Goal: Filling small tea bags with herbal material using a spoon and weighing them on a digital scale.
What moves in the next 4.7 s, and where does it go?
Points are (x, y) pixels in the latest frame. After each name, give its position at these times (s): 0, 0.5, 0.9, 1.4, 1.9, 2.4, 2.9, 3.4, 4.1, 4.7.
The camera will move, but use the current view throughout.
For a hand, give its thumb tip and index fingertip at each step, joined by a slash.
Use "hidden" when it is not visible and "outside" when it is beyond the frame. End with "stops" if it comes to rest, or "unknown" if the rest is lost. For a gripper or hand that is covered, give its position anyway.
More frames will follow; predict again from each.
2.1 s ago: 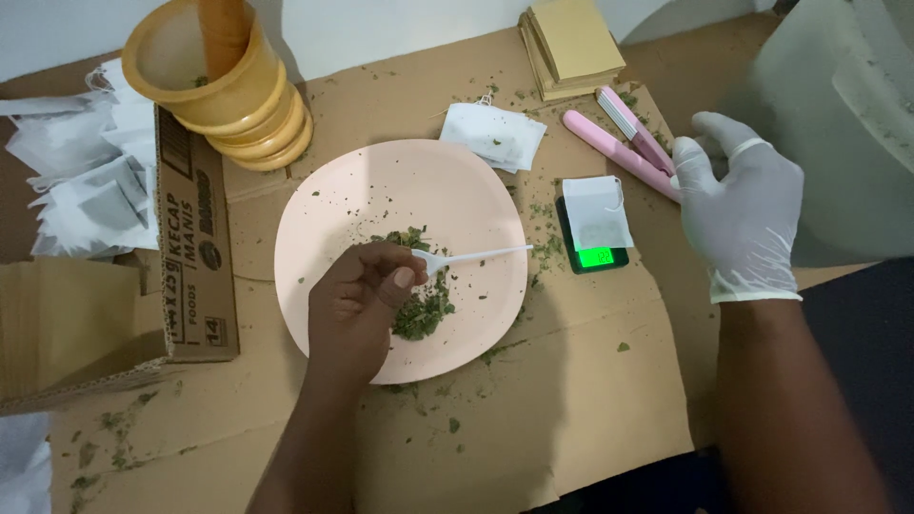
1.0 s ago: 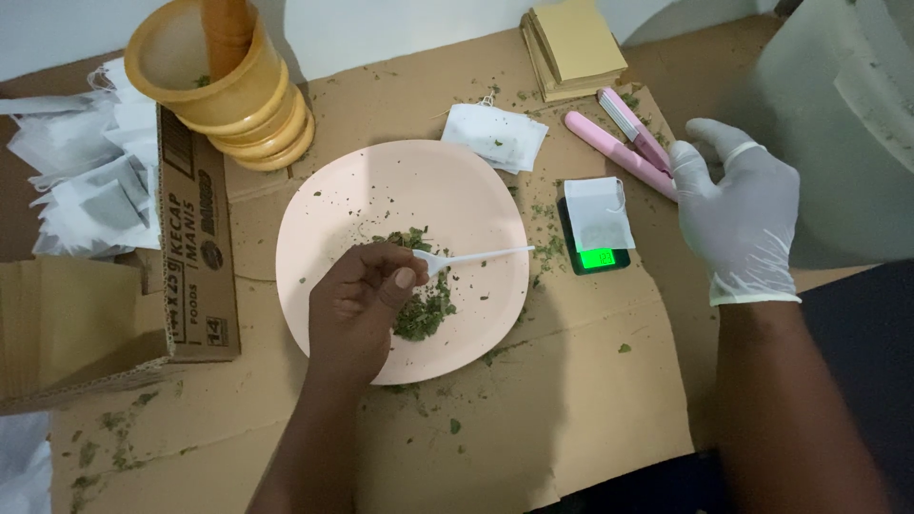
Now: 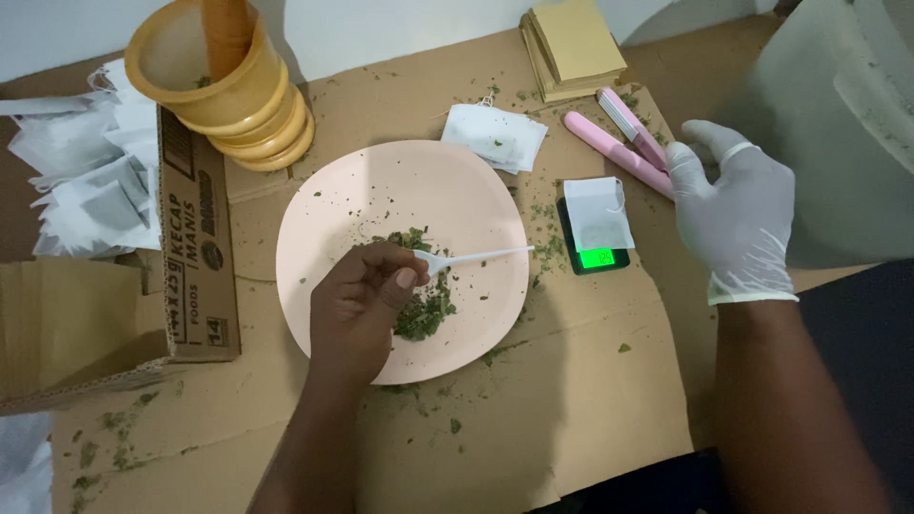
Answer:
small white tea bag: (598, 214) (598, 214) (597, 214) (579, 198) (426, 266) (352, 255) (348, 257) stops
left hand: (409, 272)/(415, 261) (411, 272)/(413, 260) (409, 272)/(413, 261) (409, 273)/(414, 265) (431, 285)/(410, 246) (330, 248)/(323, 241) (319, 245)/(321, 244) stops
right hand: (677, 148)/(683, 130) (619, 181)/(584, 131) (622, 185)/(597, 148) (617, 170)/(578, 117) (462, 248)/(445, 208) (478, 277)/(470, 248) (475, 269)/(474, 256) (479, 268)/(478, 253) (486, 265)/(484, 238) (479, 262)/(472, 247)

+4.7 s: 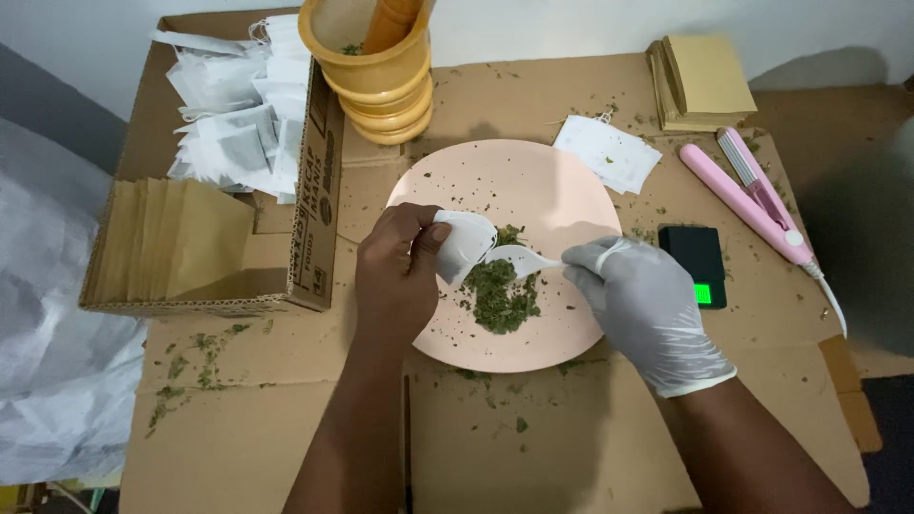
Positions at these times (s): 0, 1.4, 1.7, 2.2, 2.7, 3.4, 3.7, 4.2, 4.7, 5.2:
small white tea bag: (464, 246) (465, 246) (466, 245) (469, 248) (495, 269) (505, 279) (511, 268) (509, 259) (499, 244) (484, 241)
white plastic spoon: (543, 263) (544, 268) (544, 267) (545, 269) (590, 245) (577, 253) (574, 245) (564, 240) (610, 213) (551, 263)
left hand: (437, 225)/(443, 227) (436, 221)/(444, 225) (437, 221)/(445, 228) (441, 226)/(449, 229) (476, 250)/(488, 252) (487, 255)/(482, 277) (486, 251)/(497, 237) (481, 244)/(495, 236) (467, 238)/(480, 228) (470, 235)/(460, 232)
right hand: (569, 272)/(565, 256) (569, 274)/(564, 254) (571, 275)/(560, 254) (570, 281)/(560, 266) (625, 256)/(622, 242) (607, 264)/(606, 250) (608, 256)/(611, 244) (608, 247)/(606, 240) (639, 234)/(647, 212) (583, 280)/(578, 262)

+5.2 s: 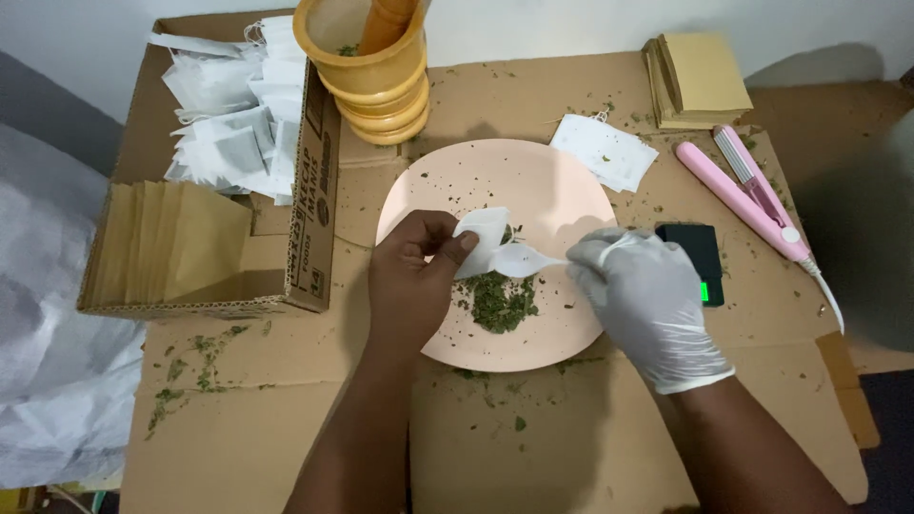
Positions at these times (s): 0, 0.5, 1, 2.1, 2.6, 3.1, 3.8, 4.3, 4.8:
small white tea bag: (481, 240) (489, 240) (521, 268) (535, 270) (540, 265) (550, 265) (669, 222) (708, 221) (723, 227)
white plastic spoon: (548, 261) (532, 270) hidden hidden hidden hidden (551, 276) stops
left hand: (466, 235)/(457, 232) (460, 223)/(469, 225) (509, 253)/(510, 251) (539, 271)/(529, 249) (552, 295)/(541, 268) (553, 292)/(543, 267) (521, 269)/(522, 250) stops
right hand: (581, 278)/(575, 261) (539, 272)/(540, 233) (552, 263)/(561, 222) (566, 263)/(575, 218) (569, 260)/(587, 213) (580, 252)/(599, 208) (702, 214)/(731, 158) (745, 211)/(764, 166) (745, 212)/(758, 178)

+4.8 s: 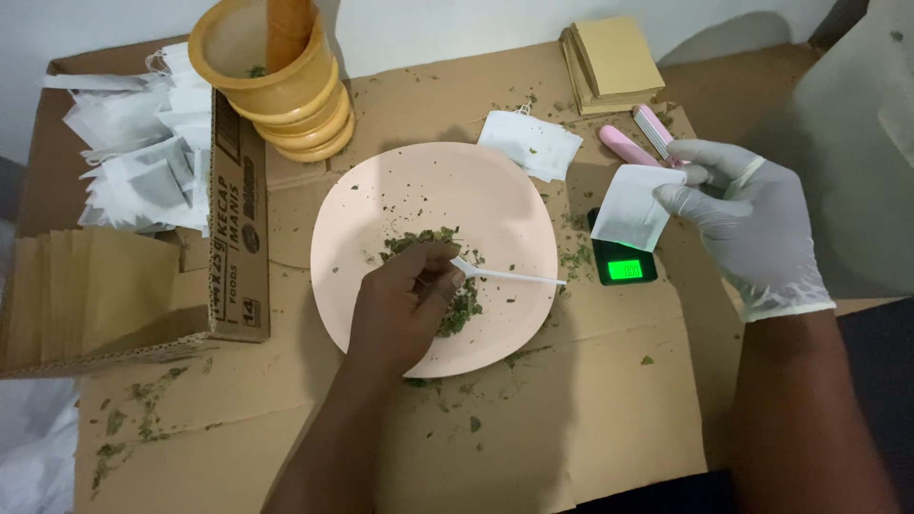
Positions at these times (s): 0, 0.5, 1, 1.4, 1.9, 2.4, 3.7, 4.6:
small white tea bag: (636, 206) (633, 211) (613, 217) (490, 276) (457, 260) (452, 261) (453, 262) (478, 275)
left hand: (454, 277)/(457, 254) (454, 278)/(456, 255) (462, 277)/(461, 260) (469, 284)/(469, 260) (438, 263)/(435, 271) (437, 262)/(430, 275) (437, 264)/(435, 265) (462, 275)/(464, 274)
right hand: (654, 188)/(658, 154) (650, 193)/(648, 154) (639, 202)/(646, 154) (510, 265)/(507, 221) (632, 205)/(617, 163) (635, 226)/(613, 189) (657, 206)/(624, 134) (512, 274)/(502, 228)

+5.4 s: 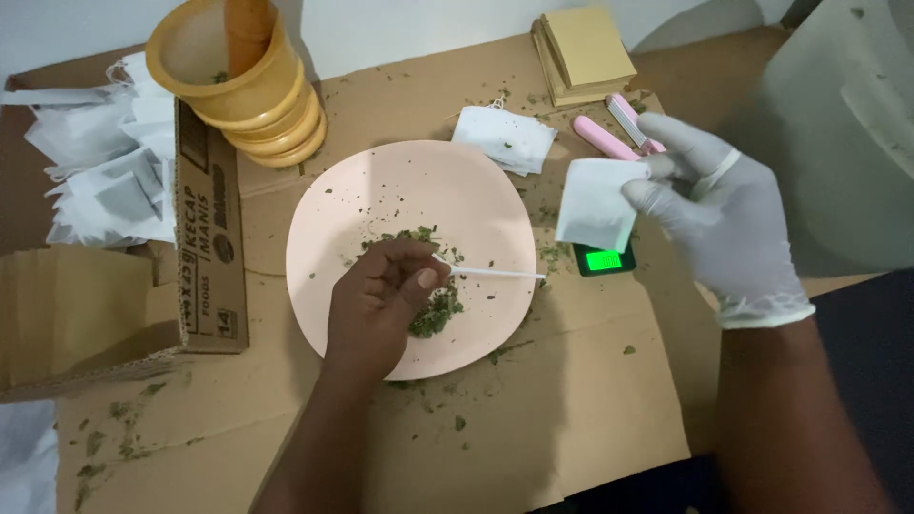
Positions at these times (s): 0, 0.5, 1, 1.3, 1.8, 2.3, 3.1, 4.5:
right hand: (631, 187)/(642, 119) (633, 186)/(640, 134) (628, 198)/(590, 142) (637, 181)/(633, 146) (685, 153)/(689, 127) (686, 148)/(694, 124) (685, 149)/(691, 127) (683, 152)/(686, 129)

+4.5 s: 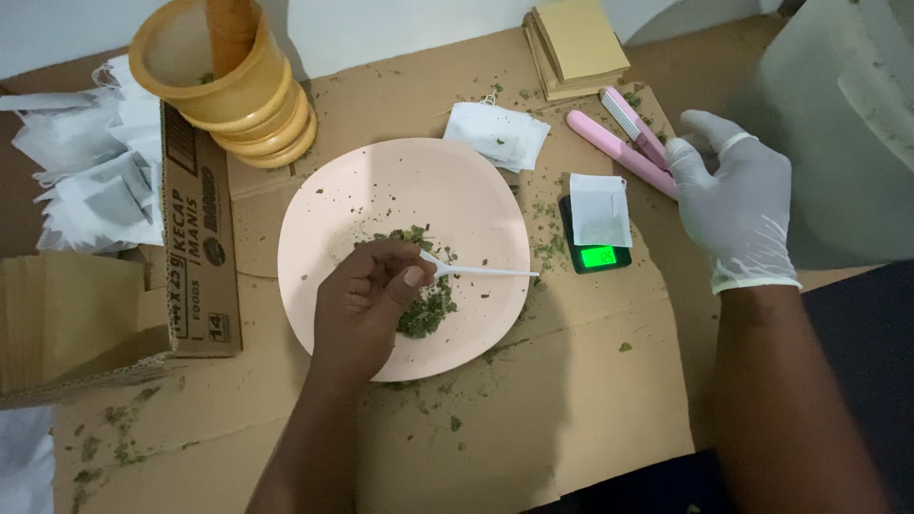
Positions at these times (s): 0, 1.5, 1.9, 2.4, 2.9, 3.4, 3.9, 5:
small white tea bag: (600, 210) (601, 213) (568, 193) (417, 266) (343, 234) stops
white plastic spoon: (466, 270) (465, 268) (460, 270) (457, 267) (455, 265) (455, 263) (470, 248) (465, 264)
left hand: (414, 273)/(414, 254) (416, 272)/(417, 254) (423, 270)/(426, 261) (421, 272)/(418, 253) (321, 240)/(321, 232) (315, 236)/(314, 228) (325, 241)/(321, 233) (317, 236)/(312, 222)
right hand: (678, 144)/(681, 121) (631, 180)/(607, 144) (609, 183)/(583, 139) (460, 248)/(438, 204) (482, 284)/(476, 253) (483, 281)/(479, 256) (492, 252)/(497, 239) (476, 285)/(493, 259)

